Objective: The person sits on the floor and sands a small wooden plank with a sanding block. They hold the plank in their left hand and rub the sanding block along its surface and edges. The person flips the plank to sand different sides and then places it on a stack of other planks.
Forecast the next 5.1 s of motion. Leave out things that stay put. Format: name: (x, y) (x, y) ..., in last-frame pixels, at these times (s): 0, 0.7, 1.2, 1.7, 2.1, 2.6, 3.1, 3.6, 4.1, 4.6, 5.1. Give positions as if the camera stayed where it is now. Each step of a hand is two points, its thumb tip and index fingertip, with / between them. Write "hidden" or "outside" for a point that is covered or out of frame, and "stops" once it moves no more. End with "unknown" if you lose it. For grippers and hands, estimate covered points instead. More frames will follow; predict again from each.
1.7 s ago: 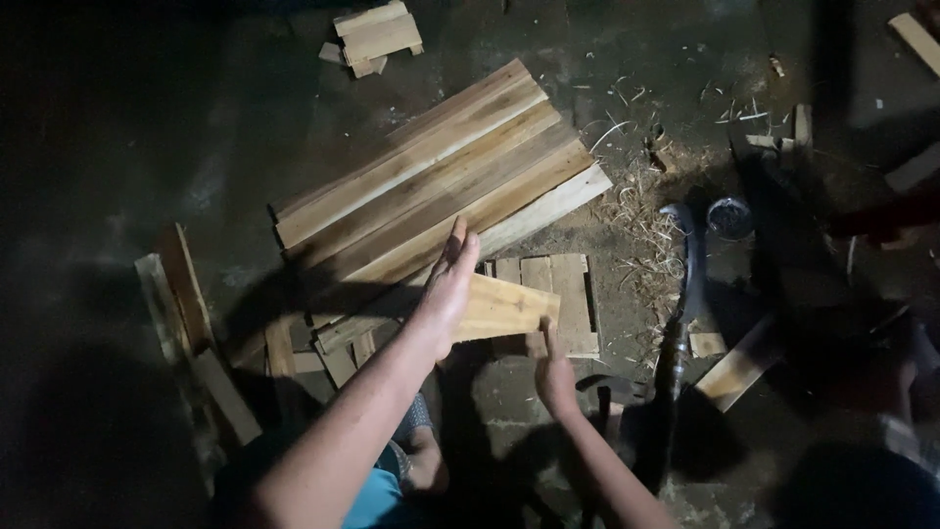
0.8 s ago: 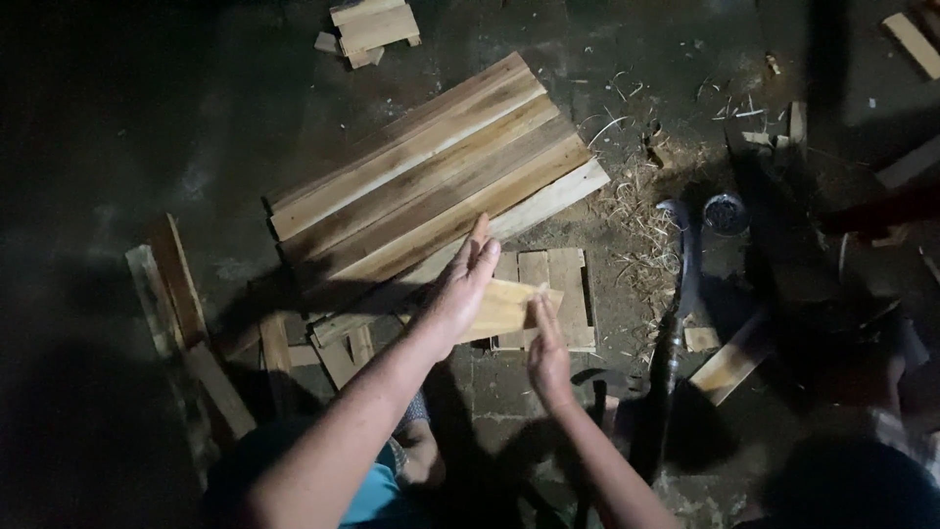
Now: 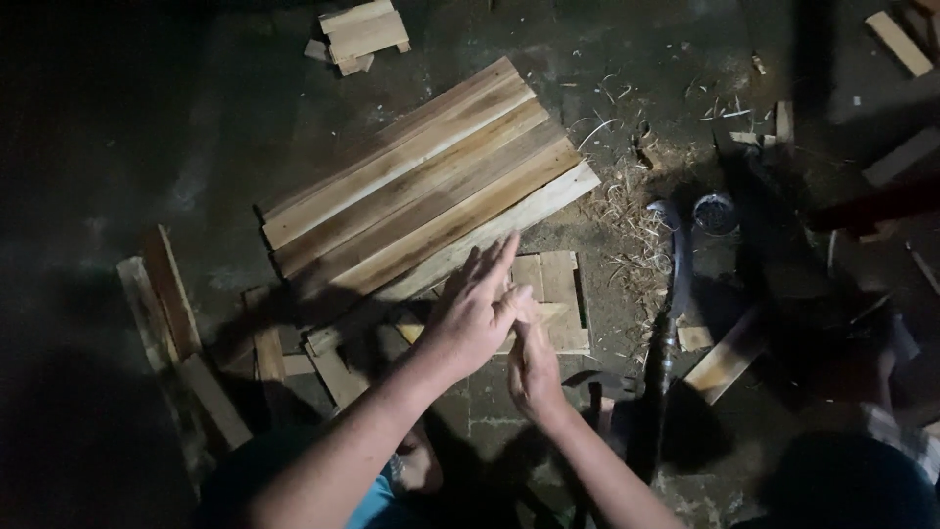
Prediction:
small tapered wooden plank: (517, 320) (526, 290) (505, 302) (495, 306) (494, 309) (498, 312) (509, 315) (508, 318) (505, 318) (500, 317) (495, 330)
small sanding pad: (521, 304) (562, 310) (536, 314) (487, 323) (520, 325) (513, 312) (527, 297) (522, 300) (521, 312) (500, 322) (566, 321)
left hand: (530, 285)/(522, 230) (527, 251)/(496, 186) (514, 260)/(487, 206) (463, 249)/(491, 228) (475, 249)/(501, 228) (490, 261)/(510, 226) (519, 279)/(524, 236) (522, 283)/(530, 251) (507, 274)/(516, 252) (485, 273)/(498, 249) (497, 322)/(506, 311)
right hand: (523, 314)/(503, 304) (560, 329)/(554, 312) (541, 346)/(538, 316) (501, 382)/(486, 336) (524, 348)/(517, 315) (516, 340)/(513, 304) (521, 330)/(518, 289) (517, 337)/(514, 296) (517, 344)/(516, 307) (497, 359)/(486, 327) (561, 340)/(561, 319)

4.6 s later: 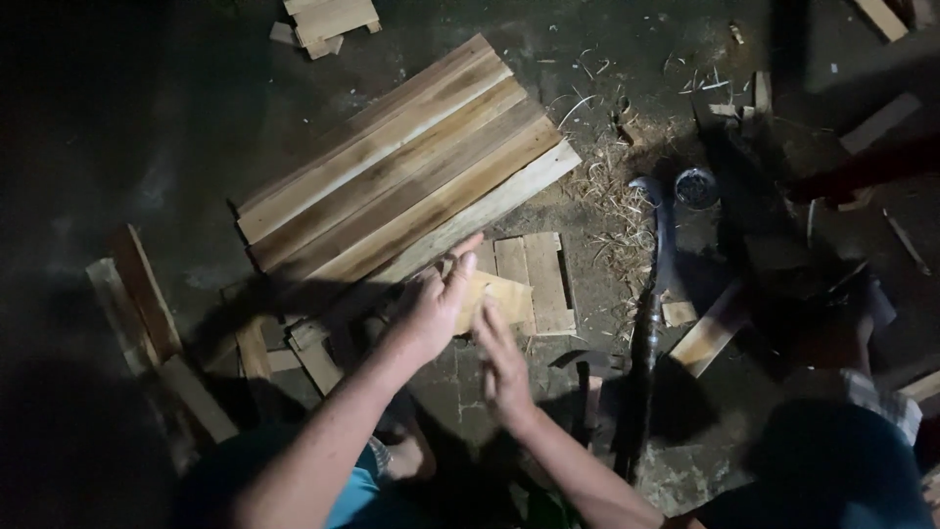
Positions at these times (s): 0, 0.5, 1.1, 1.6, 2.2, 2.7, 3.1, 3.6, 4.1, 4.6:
small tapered wooden plank: (482, 301) (476, 314) (478, 329) (487, 320) (480, 304) (477, 299) (477, 312) (487, 312) (487, 309) (480, 307)
small sanding pad: (483, 306) (551, 302) (527, 300) (579, 314) (471, 303) (479, 300) (534, 311) (538, 314) (543, 321) (533, 303)
left hand: (464, 256)/(477, 232) (477, 306)/(488, 295) (479, 337)/(459, 366) (481, 322)/(487, 317) (446, 259)/(465, 252) (414, 249)/(433, 234) (438, 256)/(452, 245) (457, 262)/(463, 241) (449, 259)/(456, 238) (442, 256)/(449, 238)
right hand: (482, 343)/(470, 311) (547, 322)/(546, 300) (530, 323)/(522, 291) (580, 318)/(573, 305) (477, 352)/(466, 317) (490, 335)/(480, 301) (540, 324)/(535, 297) (534, 328)/(527, 302) (542, 338)/(530, 312) (533, 328)/(523, 306)

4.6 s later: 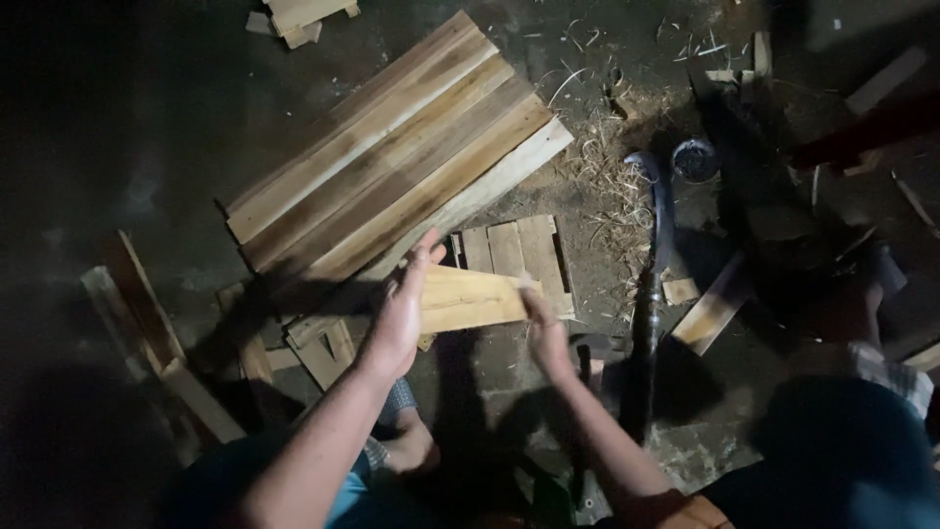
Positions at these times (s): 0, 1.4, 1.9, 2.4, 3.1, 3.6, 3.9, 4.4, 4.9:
small tapered wooden plank: (466, 298) (477, 296) (471, 293) (476, 292) (486, 303) (482, 314) (487, 304) (494, 305) (481, 301)
small sanding pad: (527, 289) (462, 273) (524, 285) (491, 282) (516, 293) (501, 281) (557, 275) (497, 281) (489, 279)
left hand: (421, 249)/(431, 229) (416, 234)/(447, 212) (411, 234)/(441, 210) (416, 231)/(438, 208) (512, 338)/(520, 260) (493, 324)/(502, 301) (489, 316)/(468, 322) (471, 324)/(469, 320) (463, 318)/(447, 323)
right hand: (529, 315)/(518, 293) (480, 314)/(459, 284) (527, 318)/(518, 289) (490, 322)/(491, 284) (527, 315)/(510, 288) (541, 300)/(520, 282) (571, 306)/(552, 278) (507, 330)/(500, 292) (508, 316)/(490, 277)

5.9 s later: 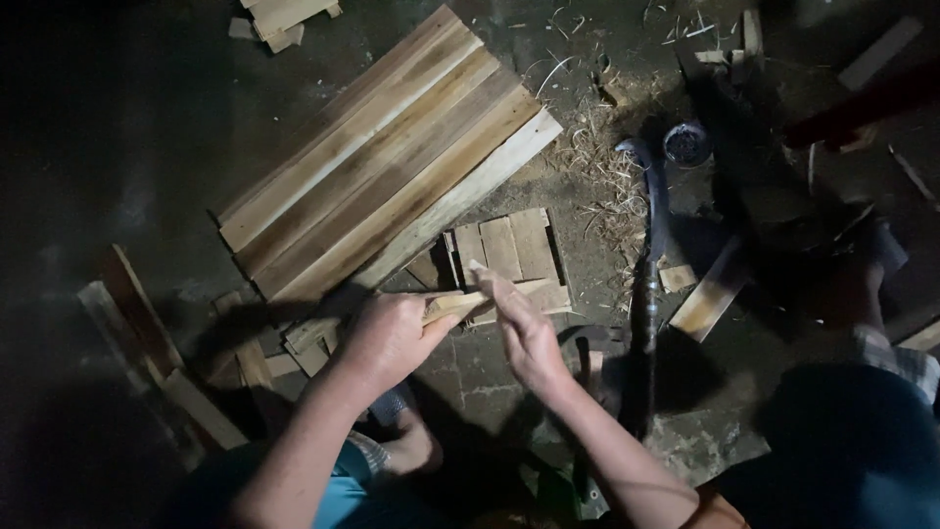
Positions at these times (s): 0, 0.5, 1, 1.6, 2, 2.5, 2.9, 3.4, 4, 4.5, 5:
small sanding pad: (480, 275) (474, 277) (549, 269) (488, 270) (430, 304) (442, 310) (494, 284) (480, 284) (494, 302) (540, 278) (483, 282)
left hand: (456, 319)/(429, 329) (462, 315)/(434, 329) (438, 259)/(454, 237) (402, 272)/(424, 245) (390, 258)/(398, 232) (386, 245)/(390, 214) (388, 242)/(391, 213) (388, 252)/(391, 226) (461, 257)/(472, 227) (445, 250)/(462, 209) (449, 259)/(442, 195)
right hand: (500, 306)/(479, 273) (488, 312)/(468, 278) (551, 284)/(546, 258) (496, 304)/(484, 276) (462, 336)/(434, 309) (462, 341)/(441, 311) (499, 321)/(485, 293) (482, 322)/(476, 284) (497, 321)/(484, 310) (537, 293)/(519, 268) (498, 335)/(484, 291)

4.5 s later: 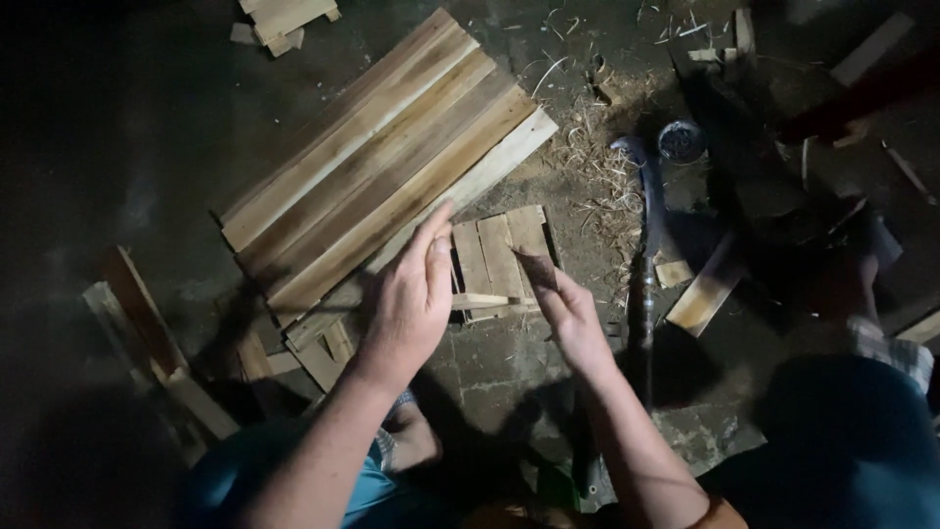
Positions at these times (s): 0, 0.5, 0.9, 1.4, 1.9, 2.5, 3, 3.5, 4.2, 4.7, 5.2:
small tapered wooden plank: (470, 301) (463, 306) (461, 302) (460, 301) (453, 296) (447, 296) (448, 295) (451, 307) (455, 309) (451, 309) (445, 302)
small sanding pad: (535, 269) (477, 273) (486, 270) (498, 280) (508, 270) (523, 278) (535, 287) (502, 292) (530, 294) (522, 297) (520, 285)
left hand: (438, 240)/(454, 201) (442, 250)/(434, 186) (425, 245)/(410, 180) (419, 246)/(402, 182) (390, 239)/(367, 180) (383, 238)/(395, 196) (374, 239)/(395, 211) (402, 260)/(410, 198) (403, 262)/(416, 197) (404, 263)/(416, 197) (400, 255)/(392, 201)
right hand: (532, 284)/(514, 259) (493, 325)/(477, 282) (496, 309)/(486, 268) (506, 305)/(501, 265) (522, 311)/(508, 261) (524, 313)/(516, 267) (531, 297)/(524, 274) (525, 318)/(503, 286) (537, 326)/(521, 286) (536, 317)/(515, 288) (529, 301)/(510, 275)

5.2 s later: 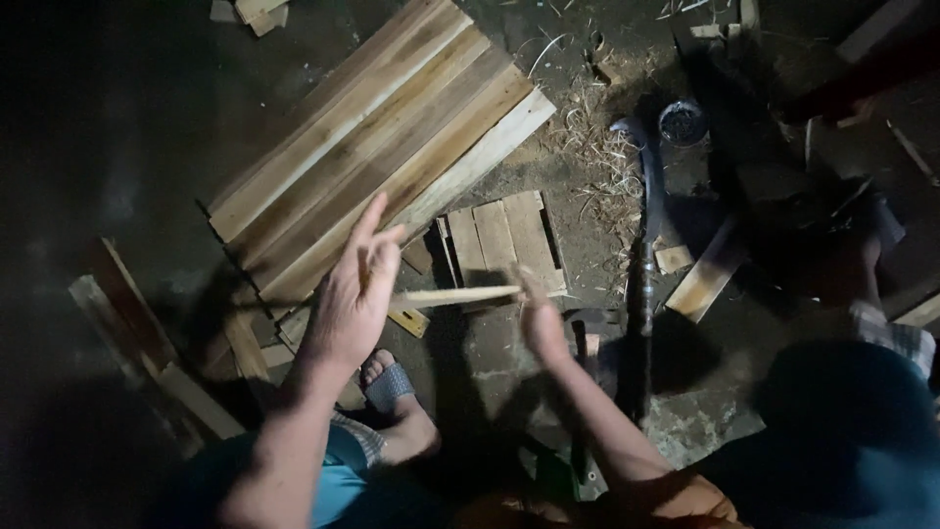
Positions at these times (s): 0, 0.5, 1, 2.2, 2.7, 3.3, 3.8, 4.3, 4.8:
small sanding pad: (519, 278) (537, 276) (439, 263) (475, 271) (422, 293) (444, 283) (415, 301) (427, 298) (483, 269)
left hand: (393, 249)/(386, 192) (411, 263)/(428, 268) (410, 257)/(434, 234) (376, 246)/(394, 212) (371, 244)/(388, 212) (359, 220)/(385, 198) (371, 246)/(408, 224) (353, 233)/(385, 211) (352, 230)/(381, 208)
right hand: (527, 294)/(508, 268) (544, 301)/(536, 274) (450, 335)/(434, 281) (472, 310)/(468, 264) (437, 329)/(422, 292) (454, 321)/(441, 285) (438, 363)/(415, 325) (452, 345)/(431, 302) (492, 313)/(477, 268)

